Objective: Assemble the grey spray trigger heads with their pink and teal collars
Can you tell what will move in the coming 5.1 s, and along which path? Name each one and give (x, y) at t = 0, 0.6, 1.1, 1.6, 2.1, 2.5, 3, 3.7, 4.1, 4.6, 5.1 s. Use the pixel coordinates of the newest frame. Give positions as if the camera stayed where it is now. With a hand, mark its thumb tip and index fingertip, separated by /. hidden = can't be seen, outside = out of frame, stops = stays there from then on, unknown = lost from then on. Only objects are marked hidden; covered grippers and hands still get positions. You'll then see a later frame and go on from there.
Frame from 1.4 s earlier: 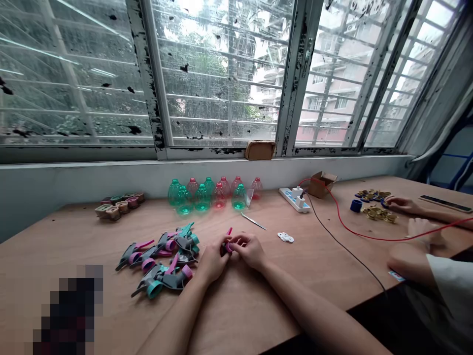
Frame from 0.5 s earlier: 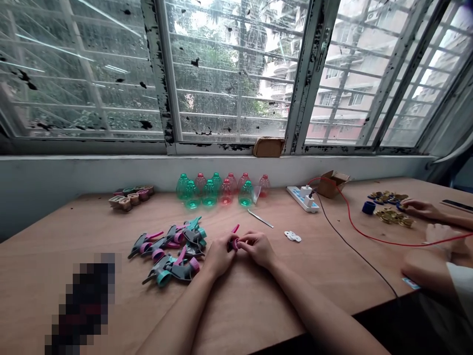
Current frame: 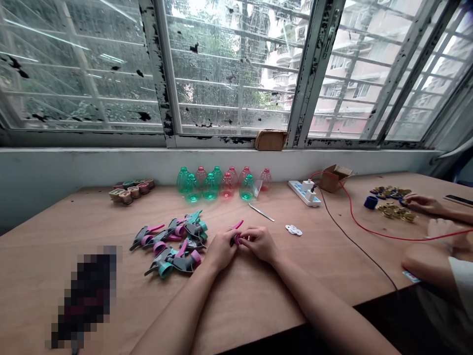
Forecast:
grey spray head with pink collar: (236, 238) (235, 235) (238, 234) (245, 222) (243, 217) stops
grey spray head with teal collar: (198, 232) (198, 232) (198, 232) (198, 232) hidden hidden hidden (210, 218) (236, 233) (239, 240) (238, 239)
left hand: (238, 243)/(247, 235) (238, 241)/(244, 234) (237, 244)/(241, 226) (234, 233)/(235, 223) (222, 232)/(220, 224) (216, 230)/(217, 222) (210, 229)/(217, 225) (213, 225)/(221, 219) (240, 248)/(252, 245) (237, 248)/(248, 241) (237, 248)/(246, 238)
right hand: (240, 239)/(238, 240) (240, 238)/(238, 236) (239, 243)/(236, 231) (250, 230)/(250, 218) (246, 237)/(243, 226) (242, 237)/(241, 221) (281, 222)/(277, 217) (288, 224)/(287, 219) (296, 222)/(293, 219) (291, 226)/(292, 225) (286, 223)/(287, 225)

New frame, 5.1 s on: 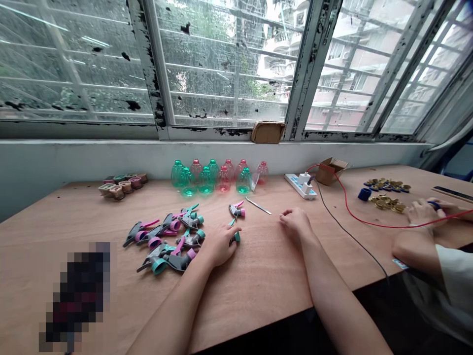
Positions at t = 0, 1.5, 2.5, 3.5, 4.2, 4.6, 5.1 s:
right hand: (281, 216)/(282, 218) (239, 233)/(237, 233) stops

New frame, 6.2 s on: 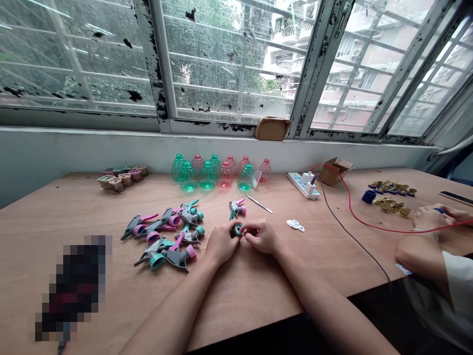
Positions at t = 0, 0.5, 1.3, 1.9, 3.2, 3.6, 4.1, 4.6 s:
grey spray head with teal collar: (236, 230) (239, 229) (233, 208) stops
grey spray head with teal collar: (191, 214) (191, 214) (191, 214) (192, 216) (245, 235) (245, 237) (244, 238) (240, 231)
small white gasket: hidden hidden hidden hidden hidden (299, 225) (289, 226) (247, 219)
left hand: (239, 236)/(246, 225) (239, 240)/(243, 218) (238, 237)/(241, 226) (241, 243)/(239, 243) (242, 246)/(251, 229) (241, 248)/(252, 237) (241, 247)/(252, 236) (238, 240)/(246, 231)
right hand: (247, 235)/(240, 235) (241, 236)/(237, 225) (236, 209)/(235, 205) (200, 224)/(196, 212) (277, 221)/(276, 218) (302, 231)/(299, 228) (288, 232)/(286, 230) (246, 218)/(247, 225)

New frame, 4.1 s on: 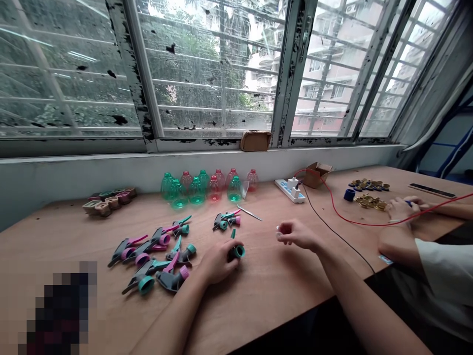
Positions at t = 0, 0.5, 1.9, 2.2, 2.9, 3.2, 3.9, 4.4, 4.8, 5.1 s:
grey spray head with teal collar: (236, 250) (231, 245) (227, 245) stops
small white gasket: (279, 234) (238, 231) (230, 243) (231, 241) (230, 244) (230, 244) (229, 245) hidden hidden hidden
left hand: (234, 260)/(244, 248) (230, 254)/(237, 243) (230, 251)/(237, 238) (229, 251)/(236, 234) (230, 251)/(237, 239) stops
right hand: (278, 239)/(277, 237) (237, 230)/(239, 237) (230, 243)/(233, 241) (233, 238)/(229, 237) (230, 242)/(230, 242) (231, 241)/(229, 240) (231, 242)/(233, 242) (232, 245)/(230, 244) stops

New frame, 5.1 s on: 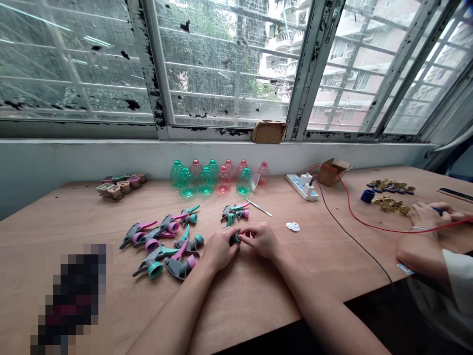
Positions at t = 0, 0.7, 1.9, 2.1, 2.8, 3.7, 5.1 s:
grey spray head with teal collar: (235, 238) (235, 239) (236, 235) (236, 234) (239, 223) (228, 213) (228, 214)
grey spray head with teal collar: (190, 244) (190, 244) (190, 244) (190, 244) (190, 244) (190, 244) (244, 228)
left hand: (236, 243)/(244, 232) (236, 243)/(246, 233) (236, 241)/(240, 223) (235, 243)/(238, 219) (244, 248)/(246, 247) (250, 269)/(243, 271) (251, 261)/(246, 265)
right hand: (239, 236)/(238, 237) (240, 237)/(237, 238) (239, 236)/(237, 231) (237, 242)/(235, 230) (240, 234)/(241, 225) (224, 220)/(231, 214) (250, 238)/(243, 229)

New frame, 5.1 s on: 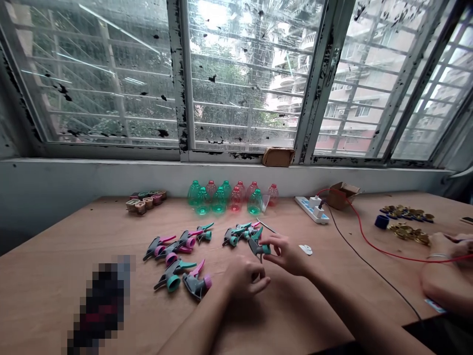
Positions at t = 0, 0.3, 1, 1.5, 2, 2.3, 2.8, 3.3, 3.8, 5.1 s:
grey spray head with teal collar: (259, 247) (267, 266) (262, 266) (259, 263) (263, 265) (263, 267) (263, 267) (262, 268) (256, 261) (251, 259)
small white gasket: hidden hidden hidden hidden hidden hidden (307, 247) (314, 244) (267, 256) (253, 257)
left hand: (267, 280)/(262, 285) (260, 277)/(263, 262) (259, 277)/(266, 266) (259, 273)/(264, 262) (261, 276)/(267, 266) (261, 277)/(267, 270) (261, 275)/(267, 270) (260, 276)/(265, 270) (255, 269)/(260, 264) (253, 265)/(254, 260)
right hand: (266, 257)/(259, 247) (270, 276)/(264, 263) (291, 244)/(288, 240) (310, 243)/(308, 241) (311, 248)/(305, 246) (313, 248)/(303, 245) (312, 250)/(302, 247) (312, 247)/(314, 250) (269, 256)/(270, 260) (256, 258)/(253, 258)

